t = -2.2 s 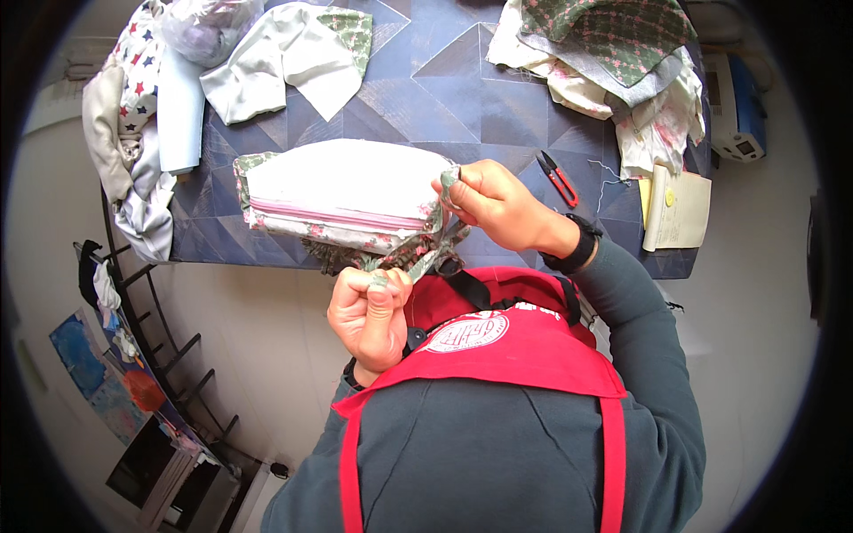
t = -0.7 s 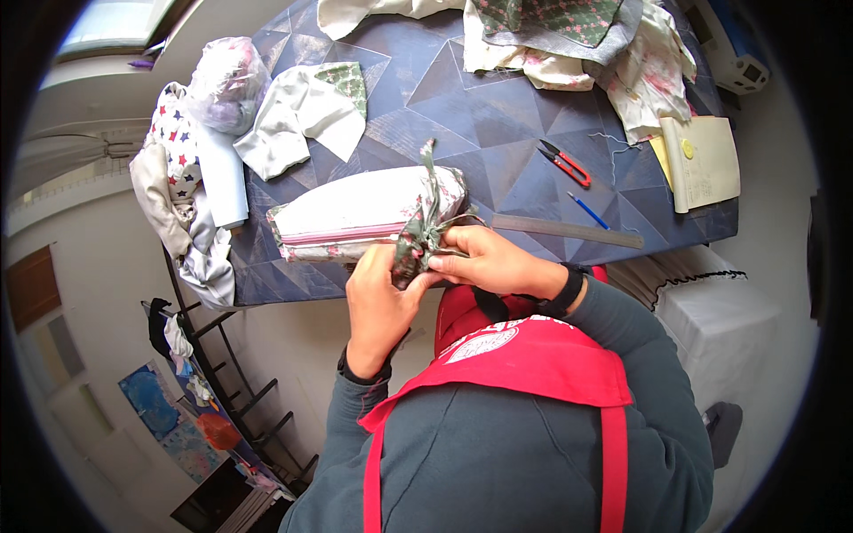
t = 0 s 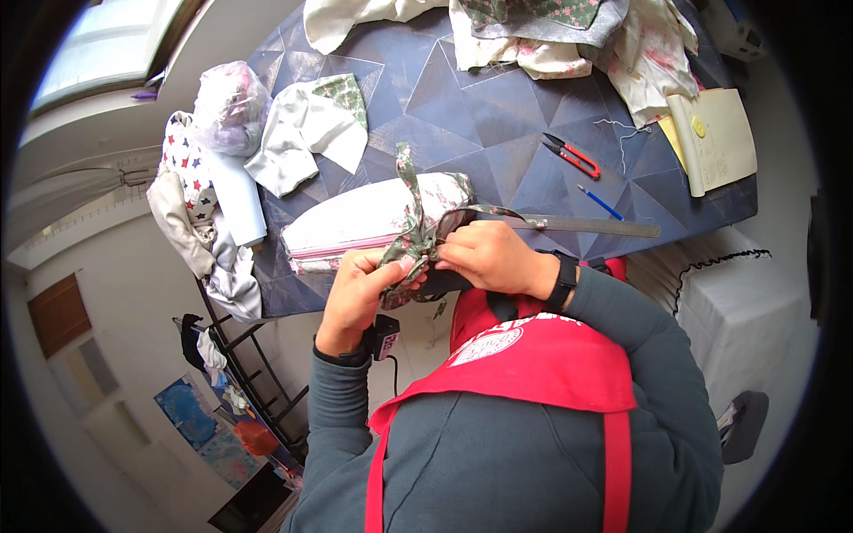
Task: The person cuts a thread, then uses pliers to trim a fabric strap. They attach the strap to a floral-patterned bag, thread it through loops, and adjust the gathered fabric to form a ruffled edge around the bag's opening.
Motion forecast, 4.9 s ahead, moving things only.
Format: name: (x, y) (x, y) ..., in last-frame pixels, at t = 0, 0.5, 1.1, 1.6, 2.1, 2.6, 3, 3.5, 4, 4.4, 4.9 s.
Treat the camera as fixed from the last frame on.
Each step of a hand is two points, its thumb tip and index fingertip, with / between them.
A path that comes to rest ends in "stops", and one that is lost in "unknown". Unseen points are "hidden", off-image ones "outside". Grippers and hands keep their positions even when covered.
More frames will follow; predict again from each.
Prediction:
white floral zippered bag: (371, 220) (374, 215) (365, 212) (364, 211) (363, 210) (350, 219) (362, 213) (363, 211) (364, 211) (354, 217) (355, 283)
green floral ruffled strap with ties: (413, 251) (415, 255) (399, 251) (405, 241) (404, 243) (394, 243) (403, 235) (406, 224) (413, 223) (409, 249) (388, 363)
left hand: (409, 258)/(422, 264) (418, 238)/(418, 249) (403, 233)/(405, 240) (399, 220)/(405, 232) (402, 226)/(409, 241) (387, 219)/(394, 249) (404, 222)/(402, 243) (401, 225)/(406, 238) (404, 235)/(407, 243) (402, 256)/(410, 255) (382, 358)/(384, 356)
right hand: (441, 268)/(450, 258) (451, 269)/(452, 263) (451, 225)/(458, 247) (555, 91)/(568, 62) (419, 240)/(430, 256) (420, 226)/(392, 177) (433, 224)/(415, 198) (458, 219)/(451, 153) (445, 239)/(450, 234) (454, 222)/(440, 194) (362, 303)/(360, 279)

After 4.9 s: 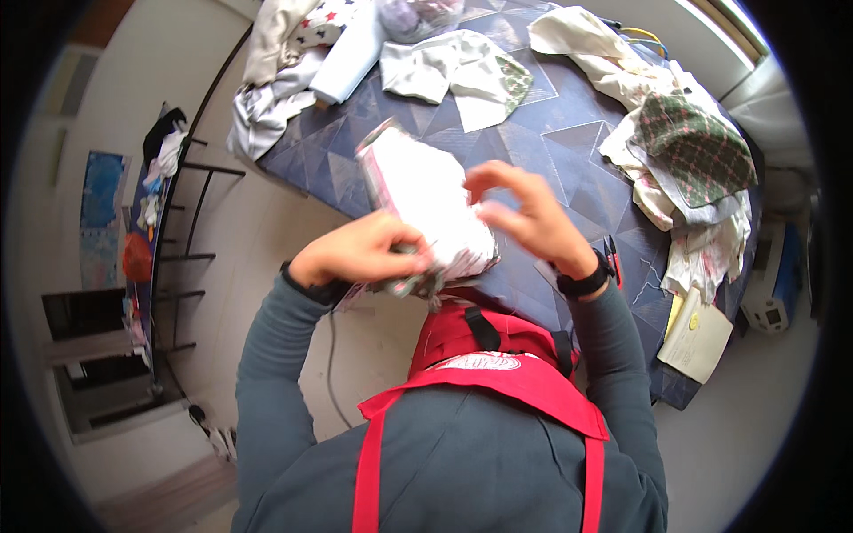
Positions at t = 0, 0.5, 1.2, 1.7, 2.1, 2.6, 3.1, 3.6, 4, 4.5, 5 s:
white floral zippered bag: (426, 200) (534, 145) (583, 208) (541, 132) (539, 143) stops
green floral ruffled strap with ties: (416, 280) (438, 191) (547, 300) (512, 278) (492, 271) (496, 272) (500, 271) (500, 285) (500, 285) (498, 284) (509, 270)
left hand: (419, 272)/(416, 272) (412, 242)/(416, 238) (548, 320)/(554, 309) (516, 305)/(523, 303) (480, 297)/(475, 306) (492, 279)/(488, 304) (501, 278)/(500, 293) (496, 303)/(480, 324) (498, 305)/(483, 326) (484, 307)/(474, 318) (509, 279)/(495, 292)
right hand: (469, 215)/(474, 198) (576, 121)/(555, 105) (633, 263)/(624, 256) (565, 229)/(547, 228) (538, 228)/(526, 229) (520, 248)/(509, 249) (519, 252)/(507, 259) (542, 249)/(528, 252) (531, 260)/(512, 263) (536, 264)/(513, 264) (543, 254)/(531, 249)

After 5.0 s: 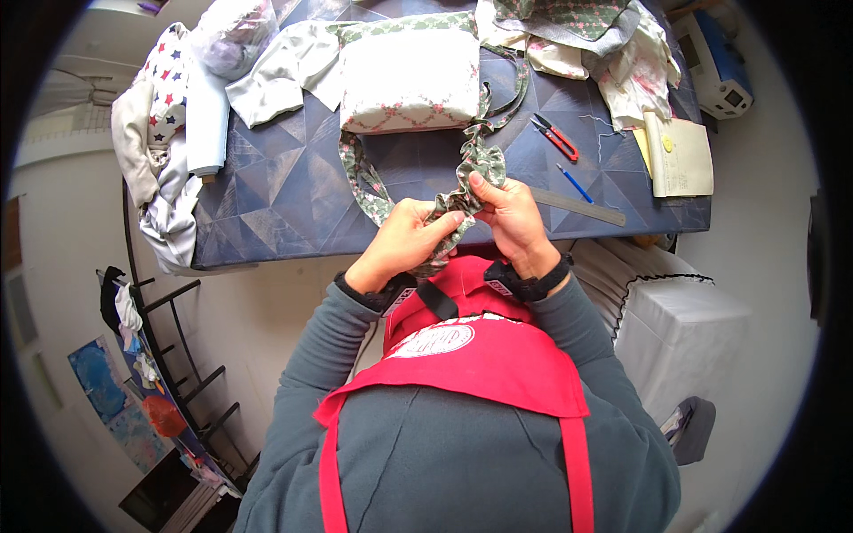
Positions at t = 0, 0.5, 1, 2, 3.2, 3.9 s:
green floral ruffled strap with ties: (453, 209) (419, 181) (358, 233) (369, 200) (407, 192) (460, 270)
left hand: (458, 218)/(454, 239) (367, 239)/(372, 235) (326, 227)/(323, 236) (330, 190)/(325, 206) (323, 209)/(330, 202) (398, 265)/(420, 249)
right hand: (475, 172)/(461, 176) (525, 115)/(514, 129) (389, 266)/(379, 242) (429, 206)/(447, 216) (462, 218)/(475, 237) (474, 284)/(495, 285)

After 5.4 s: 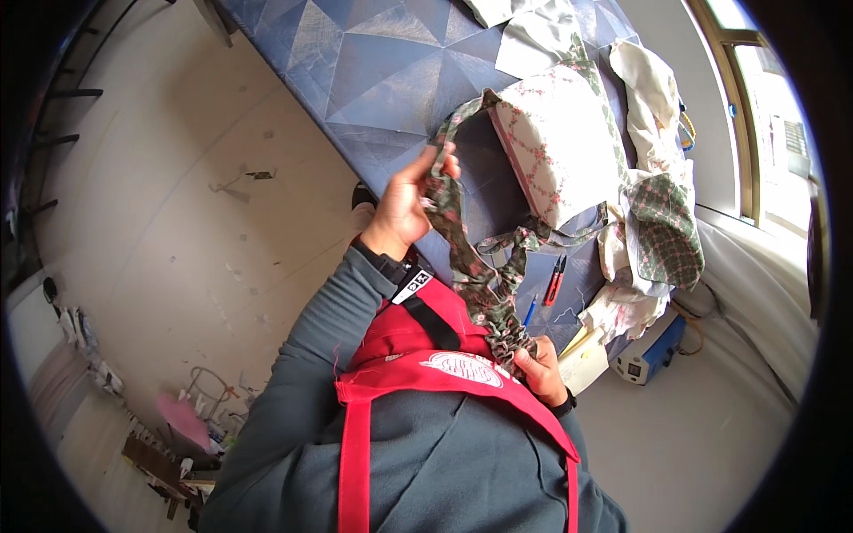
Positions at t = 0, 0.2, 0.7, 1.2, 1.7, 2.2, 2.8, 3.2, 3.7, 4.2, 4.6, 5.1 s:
white floral zippered bag: (557, 140) (557, 140) (557, 140) (557, 140) (557, 140) (557, 140) (541, 157) (537, 169) (579, 149) (566, 154) (561, 158) (574, 168)
green floral ruffled strap with ties: (493, 313) (496, 317) (516, 318) (493, 294) (448, 331) (439, 331) (323, 267) (358, 304) (542, 329) (515, 343) (515, 350) (528, 355)
left hand: (419, 143)/(454, 152) (493, 197)/(496, 202) (449, 92)/(448, 93) outside (448, 170)/(463, 199) (452, 92)/(485, 79) (472, 88)/(475, 88) (445, 124)/(451, 125) (501, 159)/(505, 148) (473, 147)/(470, 141) (477, 152)/(469, 155) (521, 175)/(543, 192)
right hand: (517, 351)/(516, 371) (517, 352)/(514, 370) (531, 359)/(534, 379) (461, 347)/(473, 365) (461, 375)/(464, 375) (439, 365)/(449, 358) (310, 299)/(315, 285) (354, 326)/(351, 324) (532, 353)/(531, 349) (487, 345)/(507, 333) (487, 169)/(472, 158) (493, 198)/(495, 195)

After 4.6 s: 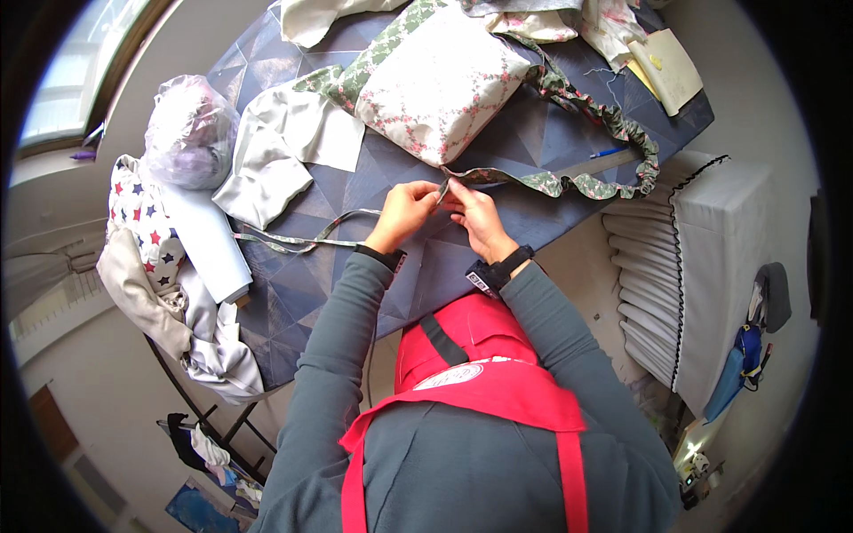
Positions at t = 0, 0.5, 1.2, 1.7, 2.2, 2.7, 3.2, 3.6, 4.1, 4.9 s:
white floral zippered bag: (437, 83) (446, 76) (387, 107) (418, 166) (392, 139) (373, 140) (395, 178) (384, 195) (400, 198) (412, 201)
green floral ruffled strap with ties: (640, 180) (646, 175) (367, 24) (319, 99) (185, 118) (290, 194) (235, 162) (201, 219) (268, 231) (278, 206)
left hand: (438, 193)/(441, 196) (459, 168)/(476, 147) (393, 168)/(370, 107) (274, 179)/(259, 30) (144, 123)/(125, 100) (315, 207)/(326, 191) (204, 175)/(231, 188) (131, 249)/(151, 252) (149, 198)/(167, 138) (293, 183)/(290, 150)
right hand: (455, 183)/(444, 193) (484, 185)/(480, 181) (412, 179)/(408, 156) (430, 207)/(436, 197) (382, 218)/(375, 214) (331, 216)/(332, 218) (388, 53)/(363, 92) (514, 19)/(465, 73) (366, 59)/(309, 85) (328, 81)/(293, 115)

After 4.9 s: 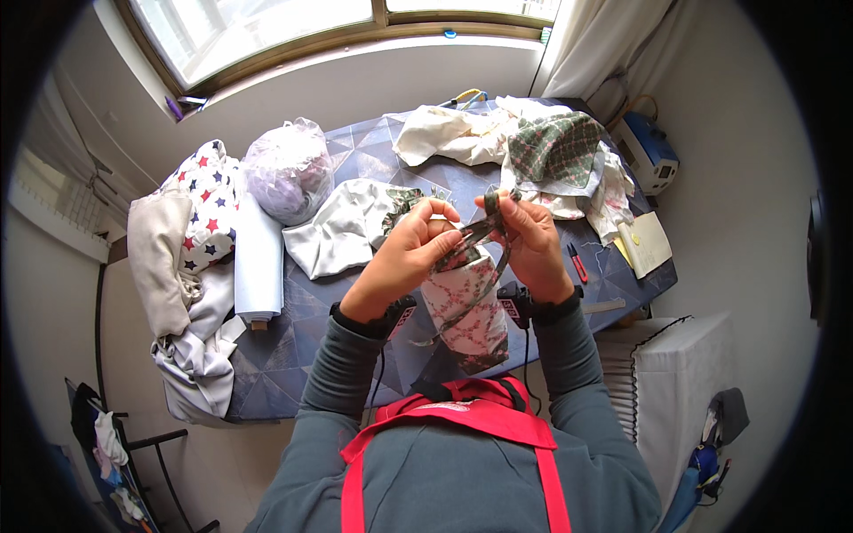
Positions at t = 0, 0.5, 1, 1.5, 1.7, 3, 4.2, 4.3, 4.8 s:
white floral zippered bag: (464, 290) (464, 291) (452, 292) (448, 282) (449, 279) (470, 283) (459, 268) (456, 271) (471, 266)
green floral ruffled strap with ties: (446, 237) (446, 234) (432, 249) (436, 263) (430, 265) (459, 254) (445, 279) stops
left hand: (460, 230)/(460, 217) (447, 217)/(461, 211) (400, 228)/(408, 228) (396, 240)/(407, 242) (392, 247)/(402, 260) (397, 200)/(411, 213) (432, 291)/(435, 270) (439, 309)/(442, 285) (439, 329)/(427, 349)
right hand: (508, 198)/(483, 202) (478, 238)/(475, 225) (472, 264)/(464, 252) (514, 231)/(492, 250) (491, 247)/(487, 268) (485, 320)/(501, 312) (460, 310)/(469, 287) (455, 317)/(464, 295) (478, 327)/(479, 311)

